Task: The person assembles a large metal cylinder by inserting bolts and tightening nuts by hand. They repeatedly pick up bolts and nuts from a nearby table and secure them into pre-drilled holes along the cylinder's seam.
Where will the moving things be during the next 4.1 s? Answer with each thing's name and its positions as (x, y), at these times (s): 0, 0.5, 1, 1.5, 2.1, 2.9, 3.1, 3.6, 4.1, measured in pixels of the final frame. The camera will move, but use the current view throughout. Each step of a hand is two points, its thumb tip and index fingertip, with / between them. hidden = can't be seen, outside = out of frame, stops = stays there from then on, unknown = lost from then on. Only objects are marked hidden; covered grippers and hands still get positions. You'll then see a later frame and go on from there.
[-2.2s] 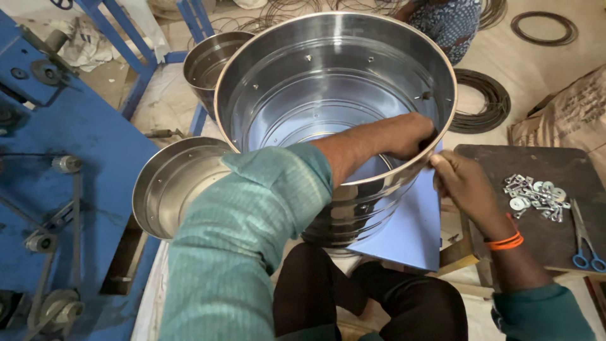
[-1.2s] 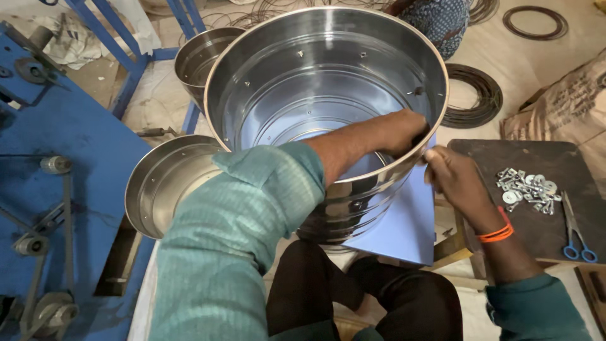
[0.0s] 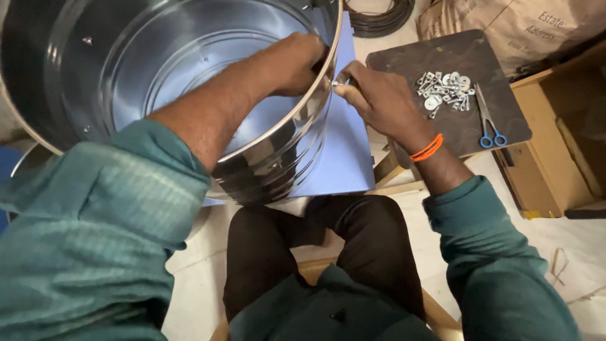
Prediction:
large shiny steel cylinder: (185, 81) (191, 60) (195, 51) stops
small bolt with metal nut: (339, 83) (347, 75) (348, 70) stops
right hand: (340, 86)/(350, 88) (346, 82)/(354, 83) (346, 80)/(353, 79) (350, 79)/(356, 86) (347, 67)/(349, 83) (345, 70)/(344, 89) (348, 79)/(351, 84) (343, 72)/(347, 89) (343, 75)/(350, 81)

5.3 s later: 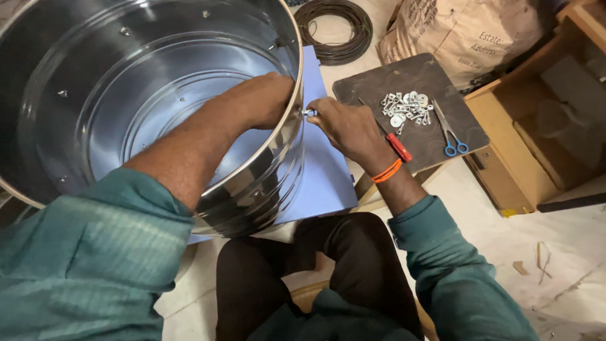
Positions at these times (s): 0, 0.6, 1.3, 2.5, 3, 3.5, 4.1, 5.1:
large shiny steel cylinder: (156, 109) (157, 112) (166, 116) (172, 163) (176, 165) (186, 146) stops
left hand: (293, 117)/(291, 113) (293, 115)/(292, 110) (290, 111)/(292, 103) (140, 201)/(115, 180) (205, 186)/(163, 198) (304, 309)/(308, 303) (313, 327)/(316, 325) (317, 326)/(314, 326)
right hand: (310, 122)/(318, 111) (309, 119)/(316, 115) (308, 126)/(310, 107) (309, 210)/(310, 213) (296, 236)/(292, 220) (293, 239)/(289, 228) (296, 248)/(293, 243) (301, 251)/(299, 244)

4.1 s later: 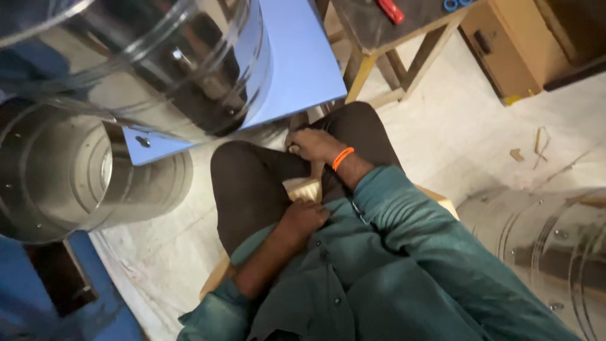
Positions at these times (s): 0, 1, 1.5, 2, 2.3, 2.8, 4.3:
left hand: (317, 221)/(320, 219) (322, 221)/(318, 222) (313, 212)/(312, 211) (291, 181)/(288, 171) stops
right hand: (293, 150)/(289, 145) (297, 149)/(294, 143) (421, 22)/(426, 14) outside outside outside outside

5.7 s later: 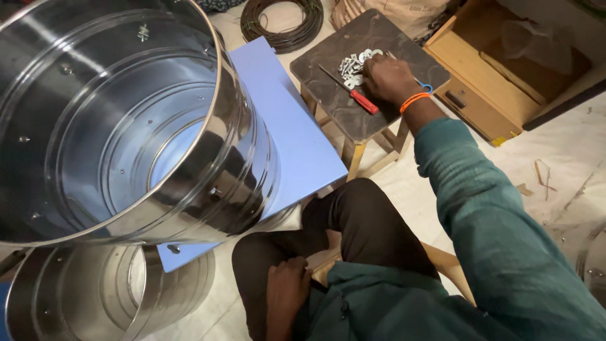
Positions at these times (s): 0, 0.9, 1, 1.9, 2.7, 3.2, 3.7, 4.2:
thin silver bolt: hidden hidden (325, 226) (303, 243) (311, 243) (316, 227) (323, 207) (323, 205)
left hand: (310, 271)/(305, 266) (321, 254)/(311, 238) (323, 255)/(310, 235) (309, 250)/(301, 236) (301, 246)/(300, 242) (295, 249)/(300, 240) (297, 253)/(306, 245) (297, 245)/(306, 234)
right hand: (364, 80)/(370, 70) (325, 203)/(323, 199) (322, 232)/(321, 230) (306, 244)/(312, 249) (314, 237)/(306, 237) (319, 220)/(315, 223) (326, 209)/(321, 207) (323, 208)/(318, 210)

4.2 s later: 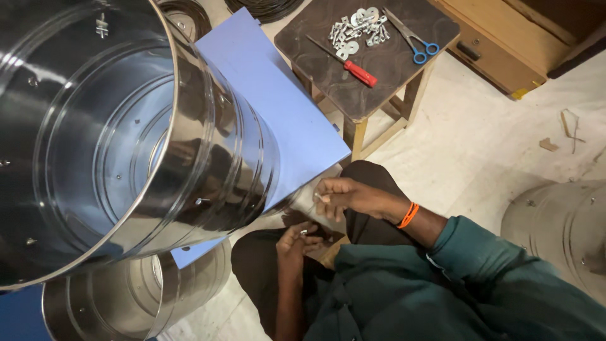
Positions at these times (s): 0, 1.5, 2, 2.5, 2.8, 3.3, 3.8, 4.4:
thin silver bolt: (319, 196) hidden hidden hidden hidden hidden (312, 222) (300, 231)
round metal washer: hidden hidden hidden hidden hidden (324, 194) (312, 226) (296, 239)
left hand: (301, 234)/(309, 222) (303, 232)/(306, 226) (302, 232)/(306, 224) (300, 229)/(304, 223) (300, 230)/(304, 224) (300, 230)/(301, 219) (311, 223)/(312, 222) (291, 237)/(297, 235)

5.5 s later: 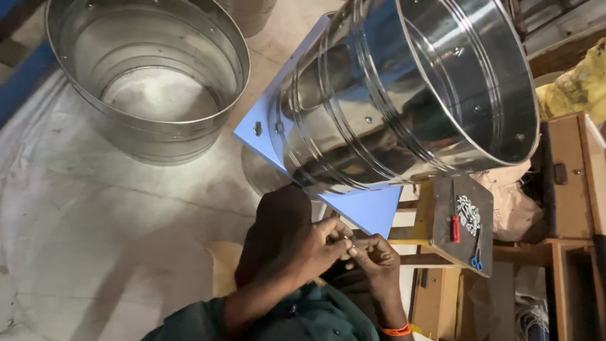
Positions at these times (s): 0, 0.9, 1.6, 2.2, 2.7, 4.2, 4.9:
thin silver bolt: (348, 240) (404, 235) (459, 220) (442, 208) (442, 206) (464, 222) (438, 222)
small silver sleeve nut: hidden hidden (344, 238) (351, 245) (356, 259) (363, 269) (349, 261)
round metal washer: (347, 242) (404, 234) (459, 219) (439, 210) (440, 207) (462, 222) (435, 222)
left hand: (347, 243)/(348, 235) (331, 246)/(342, 236) (342, 243)/(350, 236) (346, 249)/(355, 244) (354, 265)/(357, 259) (360, 274)/(366, 266) (349, 265)/(352, 260)
right hand: (353, 249)/(357, 247) (407, 240)/(412, 234) (464, 224)/(472, 221) (438, 216)/(445, 209) (439, 212)/(444, 207) (468, 225)/(474, 221) (433, 228)/(441, 222)

